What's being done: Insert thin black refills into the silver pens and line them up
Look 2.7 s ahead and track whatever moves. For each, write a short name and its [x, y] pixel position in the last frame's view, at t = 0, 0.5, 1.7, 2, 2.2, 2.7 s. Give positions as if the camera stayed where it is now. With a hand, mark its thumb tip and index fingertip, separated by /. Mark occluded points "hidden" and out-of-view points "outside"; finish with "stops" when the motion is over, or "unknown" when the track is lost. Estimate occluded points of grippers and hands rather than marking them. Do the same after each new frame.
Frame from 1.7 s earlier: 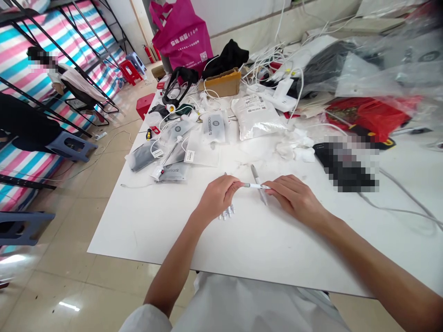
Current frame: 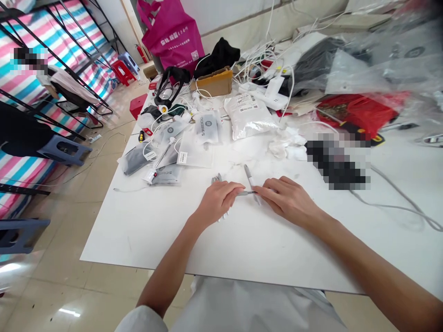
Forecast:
silver and white pen: [248, 193] [249, 185] [229, 177] [231, 170] [234, 164] [236, 162]
left hand: [240, 190]/[245, 192] [236, 187]/[238, 184] [236, 189]/[241, 190] [231, 183]/[235, 188] [231, 183]/[237, 187] [232, 185]/[235, 184]
right hand: [264, 192]/[256, 191] [267, 188]/[262, 185] [226, 183]/[218, 178] [225, 174]/[215, 162] [227, 168]/[217, 152] [226, 168]/[218, 149]

